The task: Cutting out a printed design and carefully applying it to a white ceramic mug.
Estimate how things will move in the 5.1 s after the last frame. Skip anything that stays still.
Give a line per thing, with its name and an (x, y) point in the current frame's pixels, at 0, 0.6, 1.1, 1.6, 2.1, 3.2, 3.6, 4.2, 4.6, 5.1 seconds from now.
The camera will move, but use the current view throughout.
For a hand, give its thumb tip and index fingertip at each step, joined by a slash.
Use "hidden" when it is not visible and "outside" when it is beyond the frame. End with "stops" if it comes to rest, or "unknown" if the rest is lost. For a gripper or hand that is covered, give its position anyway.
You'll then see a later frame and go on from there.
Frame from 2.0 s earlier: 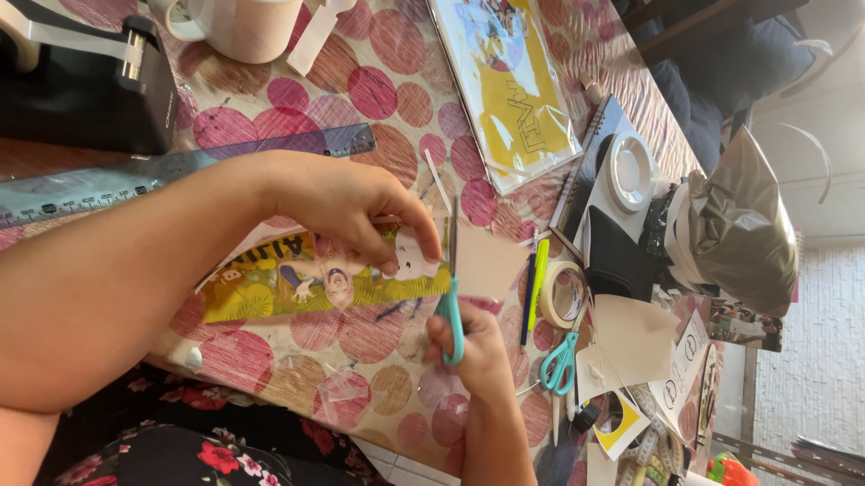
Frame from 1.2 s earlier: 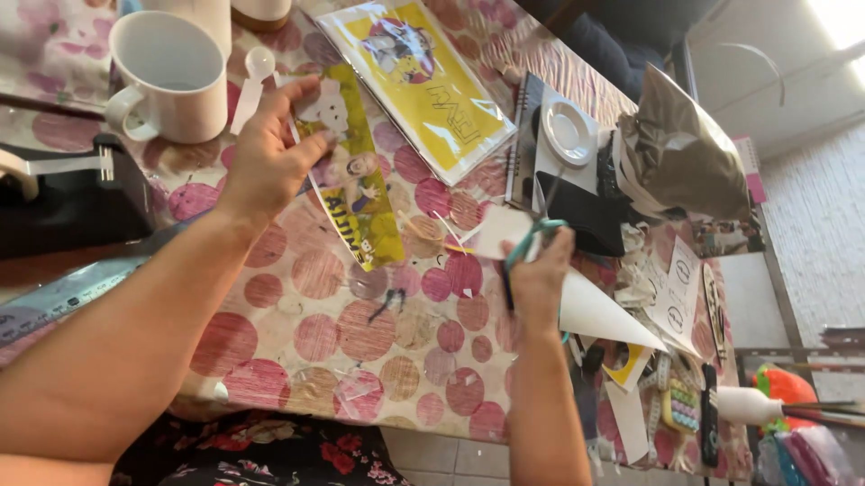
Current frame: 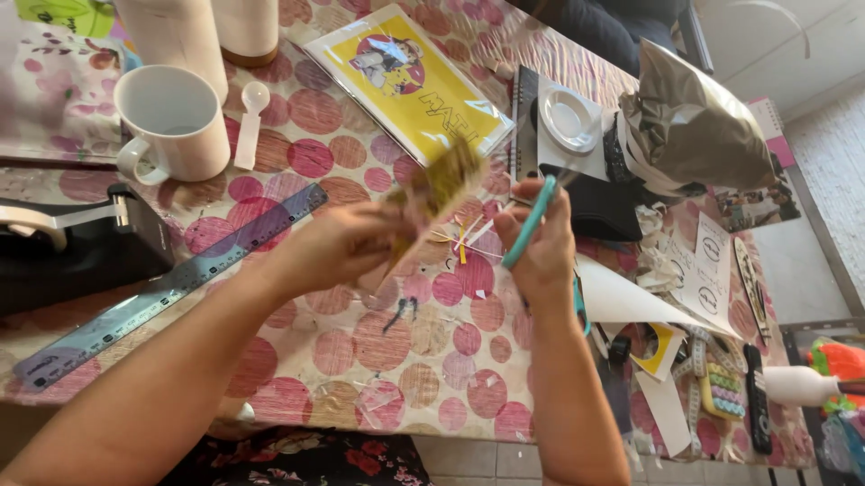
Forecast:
yellow printed design strip: (432, 200) (331, 110) (339, 122) (340, 122) (345, 122) (370, 134) (379, 141) (398, 161) (408, 175) (414, 186)
teal-handled scissors: (543, 200) (406, 282) (412, 280) (414, 280) (414, 279) (422, 291) (425, 296) (436, 309) (436, 308) (440, 300)
left hand: (389, 255)/(402, 247) (366, 196)/(343, 116) (372, 201)/(349, 123) (370, 202)/(345, 122) (371, 204)/(345, 123) (386, 227)/(367, 146) (390, 233)/(374, 153) (400, 247)/(391, 169) (409, 259)/(402, 180) (415, 266)/(414, 191)
right hand: (495, 213)/(526, 188) (394, 323)/(385, 324) (400, 318)/(393, 325) (402, 318)/(397, 326) (397, 316)/(400, 330) (396, 305)/(404, 319) (398, 302)/(404, 317) (408, 304)/(408, 306) (405, 296)/(402, 290) (402, 291)/(402, 286)

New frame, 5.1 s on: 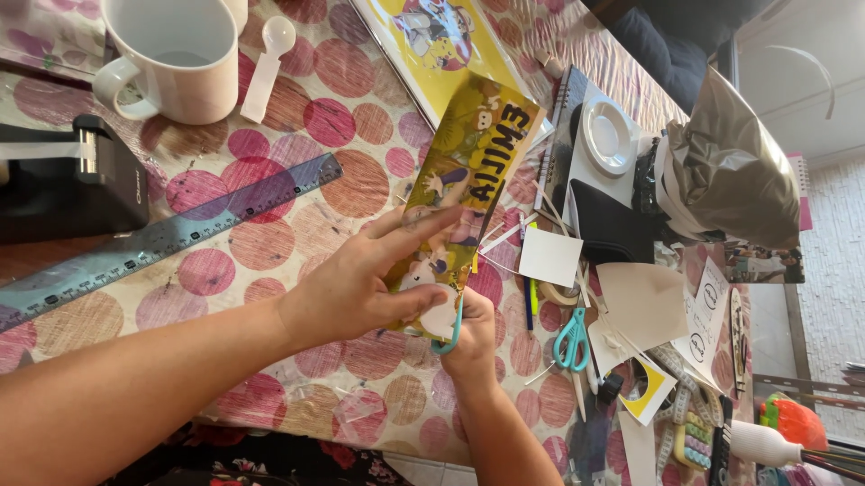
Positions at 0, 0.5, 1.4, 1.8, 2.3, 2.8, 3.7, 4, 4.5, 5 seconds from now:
yellow printed design strip: (461, 203) (417, 218) (414, 248) (418, 262) (422, 269) (423, 280) (367, 185) (345, 147) (356, 151) (346, 152)
teal-handled scissors: (453, 324) (440, 319) (445, 329) (449, 323) (453, 318) (456, 313) (541, 329) (537, 353) (508, 346) (508, 346)
left hand: (443, 294)/(459, 209) (423, 244)/(441, 180) (421, 254)/(438, 172) (428, 268)/(448, 189) (430, 280)/(454, 203) (434, 288)/(459, 212) (378, 185)/(361, 93) (349, 116)/(318, 53) (361, 121)/(334, 60) (357, 126)/(329, 70)
right hand: (413, 306)/(413, 300) (394, 331)/(401, 310) (401, 321)/(400, 309) (408, 318)/(410, 311) (413, 316)/(415, 303) (418, 313)/(423, 310) (534, 355)/(543, 356) (545, 391)/(559, 359) (527, 340)/(531, 305) (492, 267)/(492, 257)

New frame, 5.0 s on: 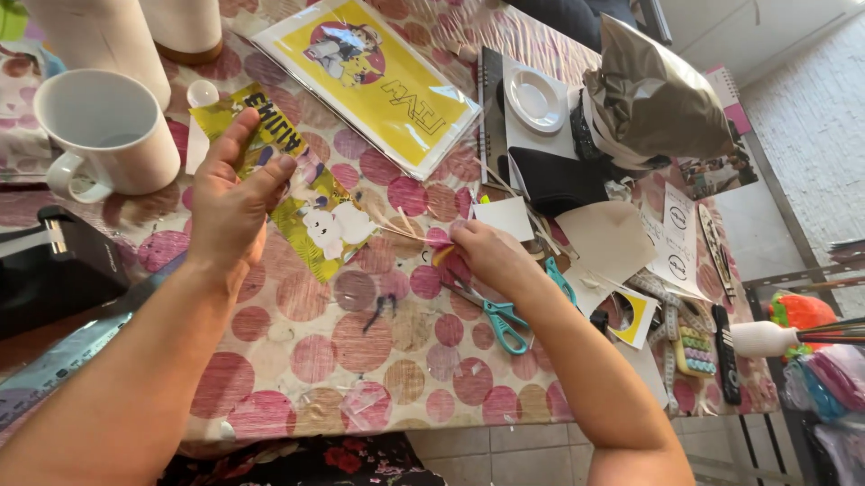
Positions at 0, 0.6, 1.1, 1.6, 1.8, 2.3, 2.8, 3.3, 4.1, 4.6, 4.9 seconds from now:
yellow printed design strip: (289, 184) (287, 188) (297, 206) (334, 253) (387, 223) (394, 226) (411, 221) (444, 310) (434, 225) (424, 230) (403, 247)
white mug: hidden hidden hidden outside outside outside outside (307, 61) (372, 201) (377, 212) (382, 224)
white paper square with thin offcuts: (501, 220) (515, 235) (612, 252) hidden hidden hidden hidden hidden hidden hidden hidden
left hand: (291, 159)/(253, 118) (290, 167)/(258, 122) (298, 180)/(270, 132) (331, 225)/(313, 167) (282, 175)/(150, 43) outside outside (237, 5)/(227, 49) (364, 225)/(329, 209) (372, 231)/(327, 215) (383, 238)/(334, 226)
right hand: (457, 249)/(455, 240) (500, 240)/(509, 235) (608, 274)/(615, 245) (374, 290)/(364, 282) (427, 266)/(422, 247) (441, 264)/(425, 252) (441, 259)/(439, 253) (524, 302)/(513, 290) (487, 225)/(494, 225) (478, 225)/(484, 220) (461, 232)/(494, 209)

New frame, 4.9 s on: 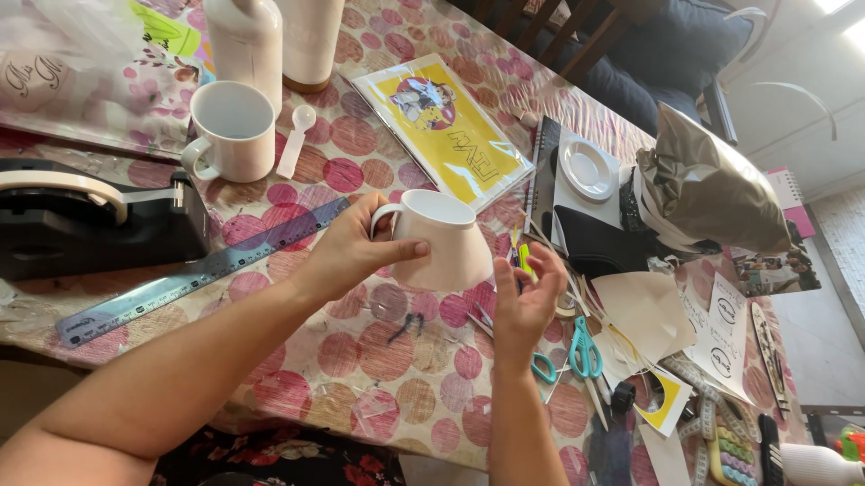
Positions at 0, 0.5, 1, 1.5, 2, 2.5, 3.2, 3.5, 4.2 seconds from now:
yellow printed design strip: (449, 259) (432, 266) (449, 258) (470, 266) (447, 277) (447, 281) (447, 281) (447, 281) (442, 257)
white mug: (435, 235) (436, 247) (444, 245) (461, 249) (446, 256) (447, 261) (447, 260) (446, 262) (439, 239)
left hand: (433, 246)/(394, 229) (442, 259)/(403, 241) (443, 272)/(415, 246) (456, 297)/(446, 220) (427, 294)/(436, 219) (429, 299)/(438, 222) (429, 300)/(438, 222) (433, 298)/(438, 223) (430, 278)/(420, 201)
right hand: (503, 261)/(537, 248) (446, 281)/(479, 244) (447, 281)/(491, 243) (471, 280)/(507, 250) (465, 287)/(463, 273) (469, 290)/(464, 281) (470, 290)/(465, 280) (470, 291)/(465, 281) (447, 293)/(440, 276)

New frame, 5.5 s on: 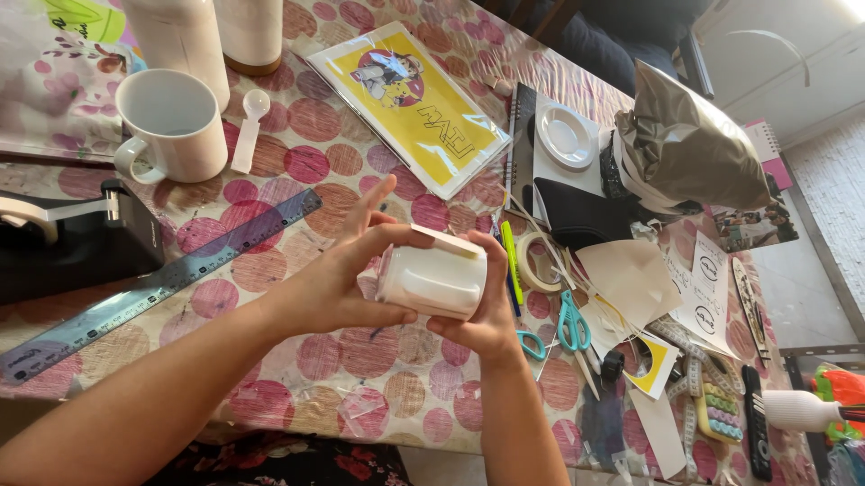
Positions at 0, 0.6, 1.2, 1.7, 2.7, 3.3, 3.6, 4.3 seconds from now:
yellow printed design strip: (439, 263) (444, 266) (426, 269) (394, 279) (388, 271) (386, 275) (385, 273) (368, 277)
white mug: (434, 275) (438, 285) (444, 258) (406, 268) (403, 254) (401, 258) (399, 256) (393, 269)
left hand: (413, 323)/(428, 235) (417, 328)/(429, 248) (415, 271)/(419, 266) (399, 271)/(420, 245) (399, 269)/(414, 230) (398, 281)/(415, 238) (390, 273)/(415, 237) (376, 266)/(411, 251)
right hand: (420, 336)/(472, 233) (433, 342)/(482, 243) (495, 254)/(485, 248) (454, 266)/(451, 262) (422, 295)/(420, 286) (430, 298)/(418, 297) (428, 301)/(419, 295) (424, 283)/(449, 241)

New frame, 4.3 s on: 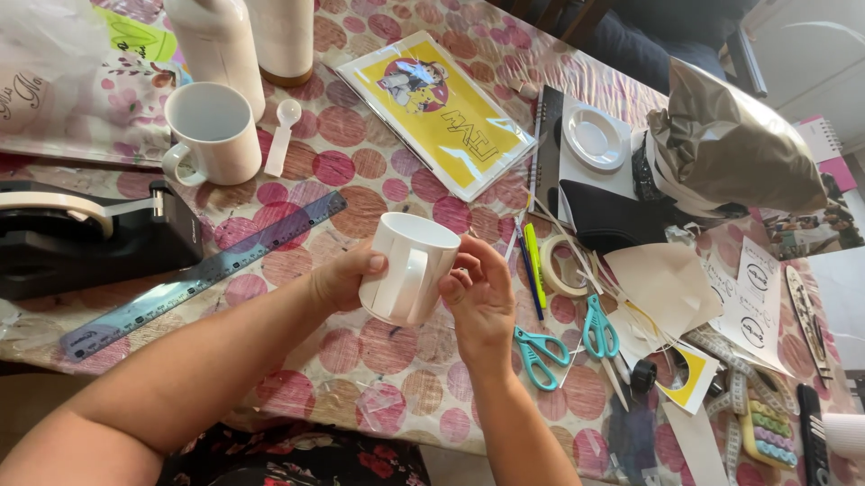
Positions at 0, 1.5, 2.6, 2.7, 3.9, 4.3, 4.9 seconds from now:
yellow printed design strip: (385, 274) (385, 265) (404, 245) (405, 245) (413, 236) (393, 254) (382, 261)
white mug: (409, 267) (407, 257) (429, 241) (430, 240) (434, 235) (415, 248) (407, 253)
left hand: (392, 263)/(428, 250) (388, 249)/(429, 235) (424, 268)/(409, 193) (425, 266)/(410, 190) (392, 228)/(395, 186) (392, 242)/(411, 193) (385, 246)/(425, 210)
right hand: (441, 281)/(466, 241) (398, 315)/(450, 258) (411, 294)/(465, 249) (411, 294)/(465, 249) (421, 284)/(469, 244) (412, 300)/(456, 256) (407, 302)/(441, 265)

